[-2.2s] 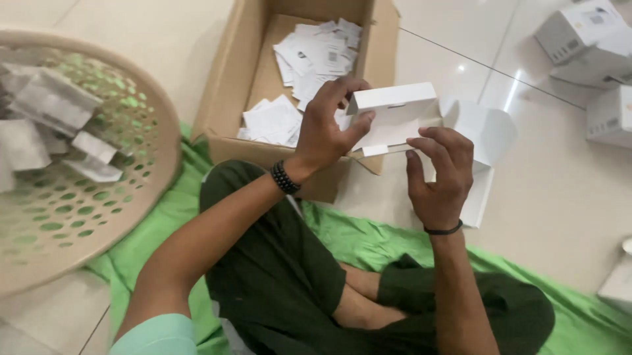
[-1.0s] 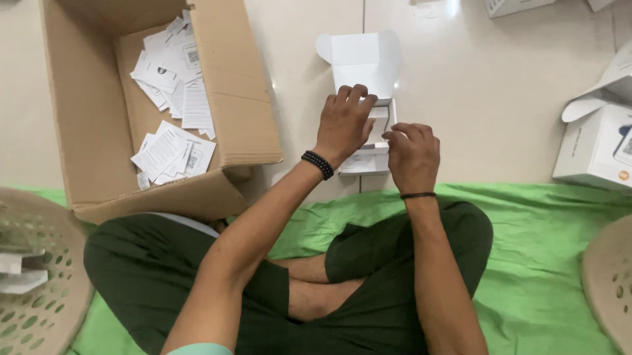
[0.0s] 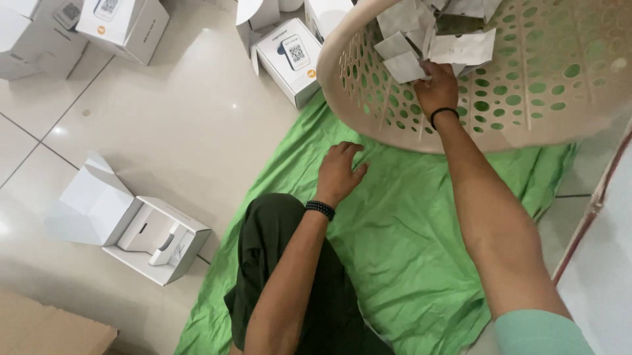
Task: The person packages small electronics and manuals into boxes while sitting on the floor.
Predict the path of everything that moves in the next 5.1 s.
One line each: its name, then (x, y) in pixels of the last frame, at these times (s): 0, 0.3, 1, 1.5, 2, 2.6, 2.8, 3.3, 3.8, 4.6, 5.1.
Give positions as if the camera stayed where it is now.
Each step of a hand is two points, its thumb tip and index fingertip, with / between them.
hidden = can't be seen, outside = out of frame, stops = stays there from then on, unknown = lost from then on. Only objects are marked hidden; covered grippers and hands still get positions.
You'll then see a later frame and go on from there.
white Jio product box: (138, 227) (138, 227) (138, 227) (138, 227) (138, 227) (138, 227) (138, 227) (138, 233) (129, 245) (126, 254) (162, 258)
white cardboard tray insert with notches: (460, 48) (471, 55) (365, 113) (164, 220) outside (16, 304) (22, 296) (11, 302) outside outside hidden
left hand: (366, 164)/(361, 148) (365, 158)/(358, 146) (331, 162)/(285, 125) (168, 239)/(111, 223) (131, 287)/(60, 264) (148, 270)/(90, 247) (148, 268)/(93, 246) (138, 266)/(74, 249) (71, 271)/(66, 256) (24, 310)/(68, 267) (129, 272)/(94, 268)
right hand: (418, 82)/(421, 64) (417, 81)/(419, 79) (416, 130)/(408, 124) (245, 180)/(231, 179) (134, 211)/(131, 192) (140, 219)/(133, 205) (150, 218)/(132, 204) (190, 244)/(146, 213) (94, 205)/(109, 197) (125, 188)/(113, 206) (156, 246)/(131, 226)

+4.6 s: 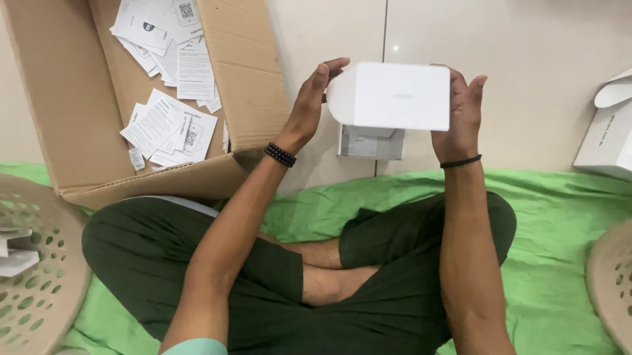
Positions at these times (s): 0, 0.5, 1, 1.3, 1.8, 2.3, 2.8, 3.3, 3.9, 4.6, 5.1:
white Jio product box: (385, 108) (373, 131) (406, 127) (413, 115) outside hidden hidden hidden hidden hidden hidden
white Jio product box: outside outside outside outside outside outside outside outside outside (356, 80) (349, 100)
left hand: (321, 67)/(346, 63) (355, 115)/(339, 78) (360, 131)/(341, 100) (344, 158)/(339, 105) (344, 170)/(348, 111) (346, 169)/(349, 111) (362, 137)/(354, 108) (527, 31)/outside (528, 16)/outside (353, 82)/(351, 61) (327, 116)/(336, 107)
right hand: (487, 78)/(434, 67) (391, 123)/(401, 88) (422, 135)/(460, 115) (430, 129)/(466, 124) outside outside (518, 79)/(515, 72) (560, 60)/(563, 54) (542, 47)/(543, 43) (401, 118)/(411, 111) (425, 128)/(424, 110)

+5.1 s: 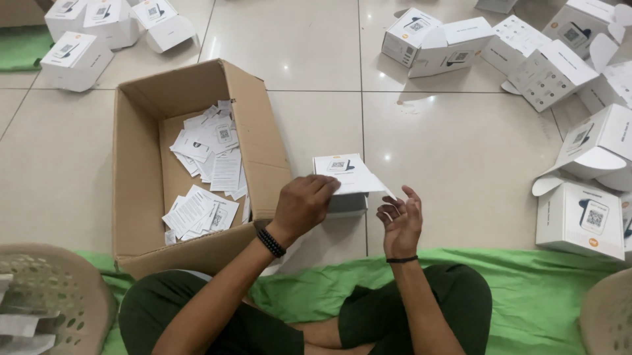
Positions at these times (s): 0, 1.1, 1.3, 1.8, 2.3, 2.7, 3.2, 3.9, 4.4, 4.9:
white Jio product box: (344, 182) (355, 174) stops
white Jio manual leaflets: hidden hidden hidden (265, 215) (271, 217) (268, 215) (222, 175) (233, 158) (231, 151) (232, 146)
left hand: (330, 191)/(336, 184) (216, 161)/(209, 147) (218, 174)/(214, 164) (268, 217)/(267, 182) (276, 227)/(271, 197) (267, 204)/(270, 190) (221, 162)/(223, 161) (220, 153)/(222, 155) (213, 172)/(214, 167) (211, 174)/(203, 158)
right hand: (404, 199)/(401, 187) (301, 215)/(300, 208) (247, 192)/(242, 187) (244, 168)/(232, 165) (240, 173)/(234, 170) (238, 172)/(235, 169) (236, 171)/(242, 162) (251, 150)/(258, 146) (245, 147)/(256, 146) (245, 146)/(257, 144)

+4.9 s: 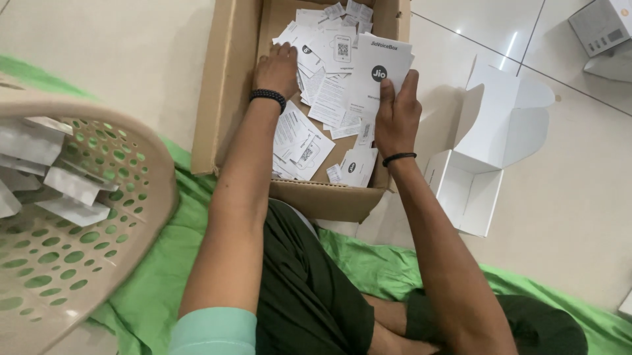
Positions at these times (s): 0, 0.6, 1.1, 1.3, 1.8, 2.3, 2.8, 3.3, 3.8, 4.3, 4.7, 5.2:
white Jio manual leaflets: (380, 74) (382, 67) (387, 60) (392, 65) (488, 135) (459, 185) (466, 197) stops
small white sachet: hidden hidden outside (341, 34) (448, 138) hidden hidden hidden hidden hidden hidden hidden
folded white cardboard insert with tab: (74, 196) (74, 196) (74, 196) (74, 196) (74, 196) (74, 196) (74, 196) (152, 155) (133, 132) (267, 121) (492, 144) (485, 188)
left hand: (292, 80)/(291, 56) (365, 26)/outside (338, 8)/(339, 0) (345, 39)/(342, 21) (450, 130)/(453, 126) (437, 173)/(441, 146) (399, 128)/(395, 96) (149, 125)/(146, 127) (156, 134)/(123, 128) (252, 120)/(255, 97) (435, 151)/(443, 129) (444, 190)/(456, 166)
right hand: (386, 78)/(397, 82) (387, 74)/(398, 78) (389, 65)/(398, 59) (392, 69)/(400, 59) (467, 134)/(475, 130) (469, 174)/(500, 158) (419, 124)/(439, 98) (195, 166)/(186, 143) (202, 159)/(198, 141) (312, 130)/(316, 111) (502, 149)/(515, 129) (496, 191)/(507, 177)

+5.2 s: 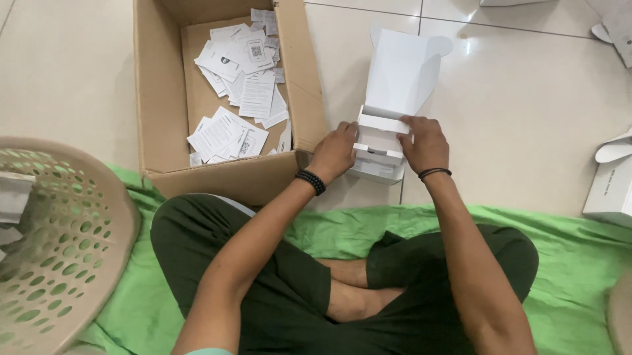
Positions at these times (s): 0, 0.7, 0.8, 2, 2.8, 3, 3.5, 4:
folded white cardboard insert with tab: (382, 136) (399, 131) (399, 131) (399, 131) hidden hidden hidden hidden
white cardboard tray insert with notches: hidden hidden hidden outside (412, 119) (408, 133) (397, 127) (380, 131)
left hand: (353, 151)/(355, 125) (477, 172)/(489, 138) (517, 190)/(534, 157) (628, 313)/outside (395, 127)/(388, 118) (374, 118)/(388, 110) (376, 151)/(372, 100) (358, 152)/(359, 109)
right hand: (400, 136)/(404, 120) (537, 168)/(551, 157) (578, 191)/(594, 183) outside (440, 135)/(428, 137) (460, 123)/(444, 103) (417, 117)/(428, 104) (393, 137)/(410, 110)

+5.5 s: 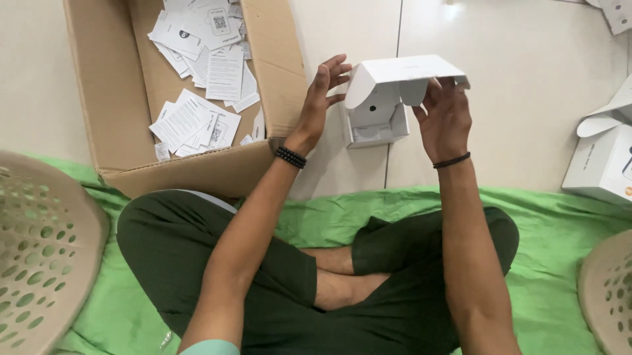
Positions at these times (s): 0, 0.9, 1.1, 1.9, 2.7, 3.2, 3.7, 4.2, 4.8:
white Jio product box: (390, 99) (392, 97) (393, 97) (398, 108) (422, 98) outside hidden hidden hidden
left hand: (320, 70)/(344, 57) (334, 74)/(356, 64) (338, 76)/(359, 67) (360, 101)/(361, 95) (367, 128)/(354, 107) (366, 151)/(351, 116) (370, 149)/(353, 117) (452, 89)/(447, 58) outside
right hand: (469, 86)/(433, 72) (432, 99)/(425, 82) (433, 94)/(426, 83) (442, 125)/(434, 110) (420, 133)/(444, 118) outside (443, 89)/(444, 77) (519, 79)/(515, 73) (531, 67)/(523, 63)

